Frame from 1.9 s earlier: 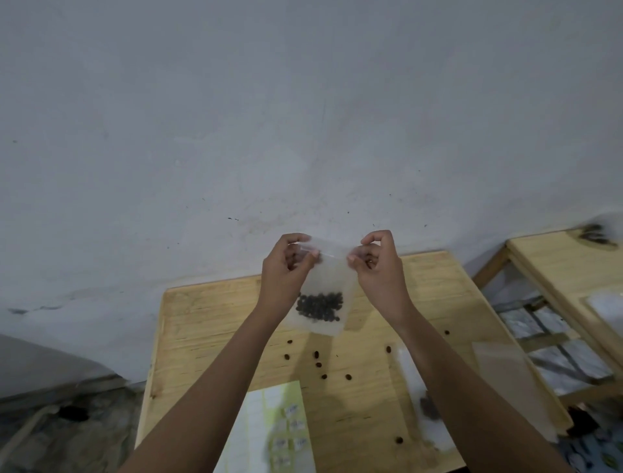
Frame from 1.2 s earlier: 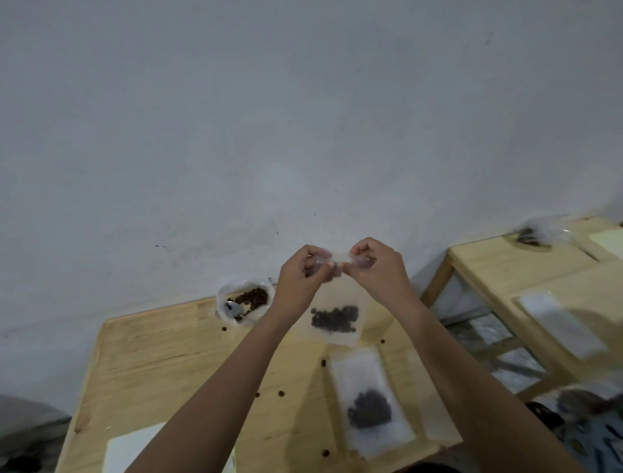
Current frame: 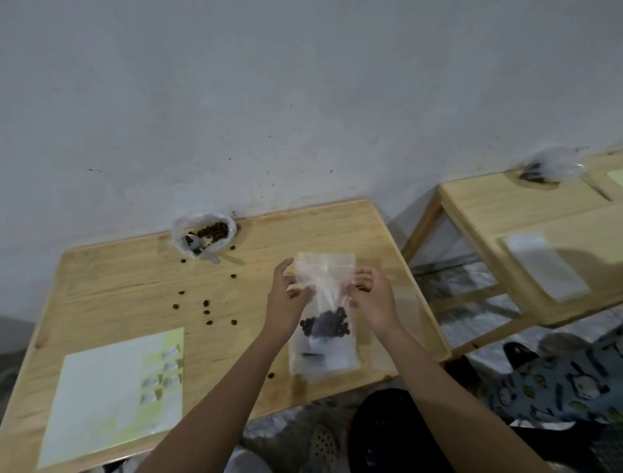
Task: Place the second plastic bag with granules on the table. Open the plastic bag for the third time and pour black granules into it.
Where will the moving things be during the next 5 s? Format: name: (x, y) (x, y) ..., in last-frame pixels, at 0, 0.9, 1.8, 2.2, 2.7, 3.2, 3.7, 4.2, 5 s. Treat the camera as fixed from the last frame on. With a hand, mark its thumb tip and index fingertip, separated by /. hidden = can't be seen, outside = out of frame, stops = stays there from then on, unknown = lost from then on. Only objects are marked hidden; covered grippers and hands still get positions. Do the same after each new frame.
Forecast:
translucent zip bag with dark granules: (325, 304) (319, 320) (311, 324) stops
translucent zip bag: (399, 327) (399, 327) (397, 329) (406, 325) (334, 278) (175, 235) (138, 208) (152, 216) (160, 217)
left hand: (311, 285)/(292, 259) (317, 319)/(295, 296) (390, 329)/(376, 305) (393, 311)/(378, 287) (303, 247)/(306, 239) (165, 211)/(172, 198) (133, 192)/(137, 186) (147, 213)/(154, 193) (132, 201)/(139, 196)
right hand: (344, 282)/(353, 273) (330, 316)/(333, 294) (413, 330)/(418, 315) (423, 310)/(430, 302) (341, 258)/(335, 246) (170, 198)/(165, 200) (134, 180)/(128, 185) (150, 196)/(140, 195) (174, 197)/(169, 200)

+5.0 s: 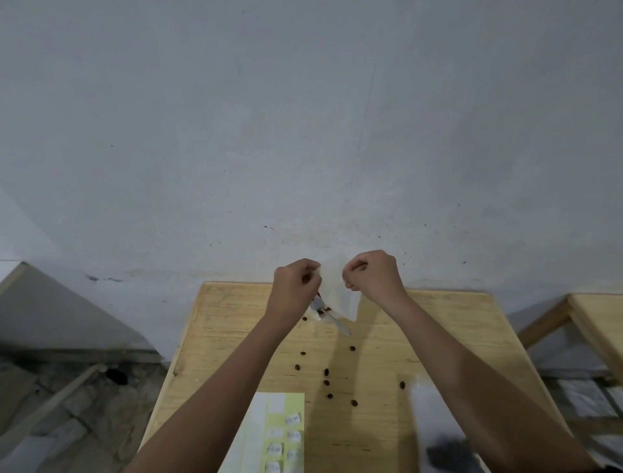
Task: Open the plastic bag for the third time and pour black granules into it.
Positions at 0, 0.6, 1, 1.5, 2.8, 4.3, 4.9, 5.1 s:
translucent zip bag: (335, 291) (330, 276) (322, 276) (312, 288) (293, 311) (297, 319) (297, 323) (296, 325)
metal spoon: (333, 320) (333, 320) (333, 320) (333, 320) (333, 320) (355, 292) stops
left hand: (314, 270)/(317, 265) (351, 300)/(325, 227) (344, 294)/(324, 237) (332, 306)/(317, 253) (321, 313)/(307, 272) (332, 323)/(311, 279) (335, 325)/(309, 280) (336, 325)/(307, 280)
right hand: (350, 274)/(345, 276) (344, 262)/(339, 262) (325, 270)/(314, 271) (327, 277)/(309, 283) (319, 280)/(317, 279) (369, 296)/(363, 292) (377, 295)/(371, 293) (383, 288)/(375, 288)

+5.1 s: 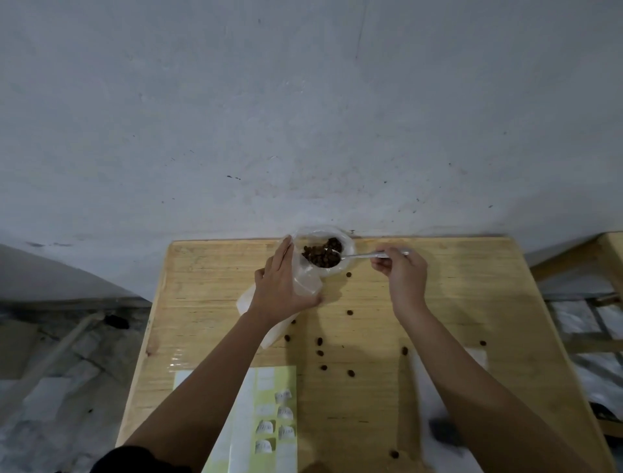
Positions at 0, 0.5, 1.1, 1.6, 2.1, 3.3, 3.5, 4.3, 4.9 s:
translucent zip bag: (280, 297) (279, 300) (274, 298) (281, 299) (278, 306) (269, 316) stops
metal spoon: (356, 257) (348, 248) (348, 247) (338, 268) (358, 263) (334, 244) (341, 250) (328, 277) (350, 268)
clear plastic bag with rolled rim: (323, 251) (323, 251) (323, 251) (323, 251) (323, 251) (311, 254) (314, 257) (323, 261) (316, 260)
left hand: (329, 298)/(292, 240) (325, 298)/(291, 242) (320, 298)/(291, 243) (325, 304)/(304, 246) (326, 302)/(292, 245) (319, 309)/(281, 258) (318, 306)/(282, 255) (319, 313)/(295, 254) (319, 306)/(284, 254)
right hand: (386, 249)/(377, 249) (364, 247)/(357, 240) (360, 254)/(352, 247) (360, 270)/(354, 267) (389, 261)/(381, 261) (348, 257)/(341, 243) (354, 263)/(347, 249) (344, 279)/(339, 274) (378, 261)/(369, 262)

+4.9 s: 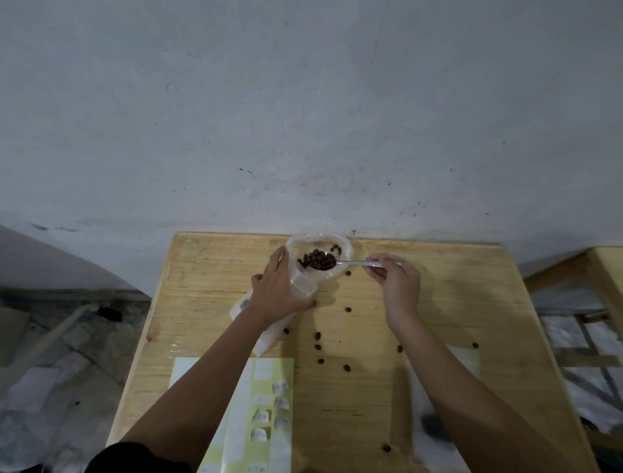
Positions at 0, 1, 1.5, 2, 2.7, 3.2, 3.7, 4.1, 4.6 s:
metal spoon: (352, 262) (334, 237) (337, 263) (329, 277) (340, 265) (350, 258) (333, 267) (327, 280) (340, 271)
left hand: (320, 299)/(288, 248) (315, 309)/(282, 260) (315, 302)/(288, 251) (320, 305)/(301, 250) (322, 302)/(289, 246) (314, 301)/(284, 246) (310, 300)/(289, 244) (318, 301)/(297, 244) (312, 301)/(285, 245)
right hand: (379, 258)/(371, 259) (350, 252)/(341, 240) (357, 269)/(353, 263) (347, 283)/(344, 279) (370, 258)/(363, 259) (366, 265)/(361, 256) (353, 276)/(349, 269) (344, 286)/(340, 282) (364, 276)/(359, 273)

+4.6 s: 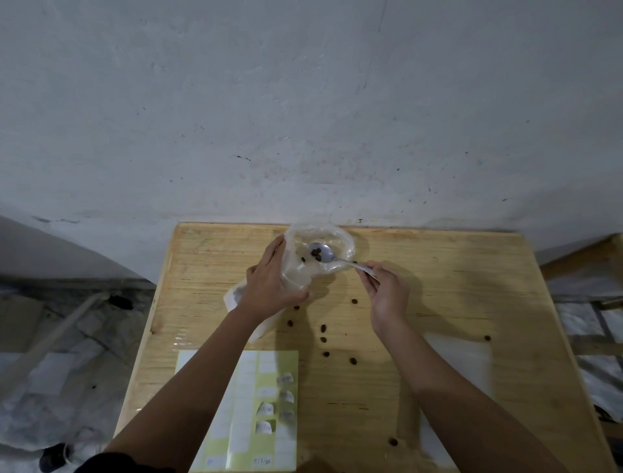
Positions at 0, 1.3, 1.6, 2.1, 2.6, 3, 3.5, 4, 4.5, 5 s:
translucent zip bag: (265, 295) (272, 282) (273, 284) (270, 283) (272, 287) (270, 295) (273, 291) (270, 293) stops
metal spoon: (346, 262) (338, 267) (333, 267) (347, 260) (332, 272) (347, 255) (338, 251) (408, 241) (388, 256) (381, 256)
left hand: (317, 294)/(288, 236) (313, 297)/(300, 236) (314, 298)/(298, 235) (310, 300)/(298, 239) (314, 305)/(301, 242) (318, 290)/(287, 232) (321, 281)/(284, 228) (318, 282)/(281, 230) (318, 287)/(280, 232) (314, 286)/(278, 232)
right hand: (371, 267)/(366, 264) (359, 273)/(354, 269) (357, 272)/(353, 269) (372, 264)/(365, 260) (356, 277)/(353, 276) (377, 263)/(373, 260) (364, 252)/(358, 248) (441, 252)/(436, 247) (392, 278)/(394, 266) (385, 285)/(385, 275)

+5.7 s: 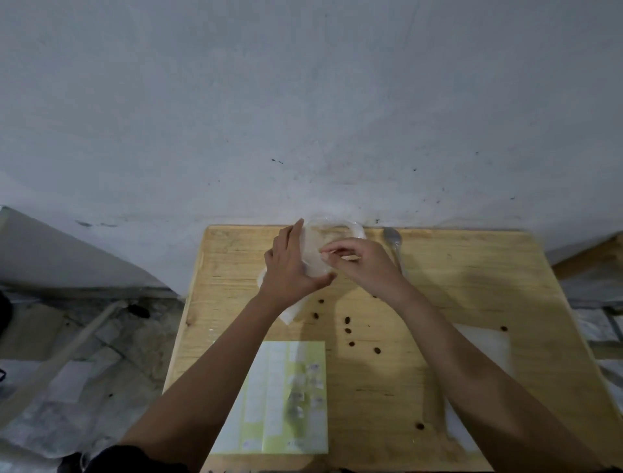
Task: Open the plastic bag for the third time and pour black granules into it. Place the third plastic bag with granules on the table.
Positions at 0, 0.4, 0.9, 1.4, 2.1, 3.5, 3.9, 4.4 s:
translucent zip bag: (297, 276) (323, 279) (414, 271) (447, 276) (345, 282) (242, 358) (257, 337) (272, 327)
small white label sticker: (313, 369) (313, 369) (313, 369) (313, 369) (313, 369) (314, 361) (273, 305) (277, 297)
left hand: (339, 274)/(301, 221) (337, 266)/(307, 221) (395, 220)/(393, 208) (448, 231)/(444, 216) (326, 239)/(336, 218) (241, 335)/(235, 311) (261, 315)/(255, 290) (279, 306)/(275, 279)
right hand: (324, 254)/(320, 251) (346, 250)/(345, 256) (451, 228)/(462, 212) (462, 229)/(460, 233) (373, 245)/(373, 234) (319, 356)/(317, 359) (273, 301)/(278, 300) (275, 297)/(284, 294)

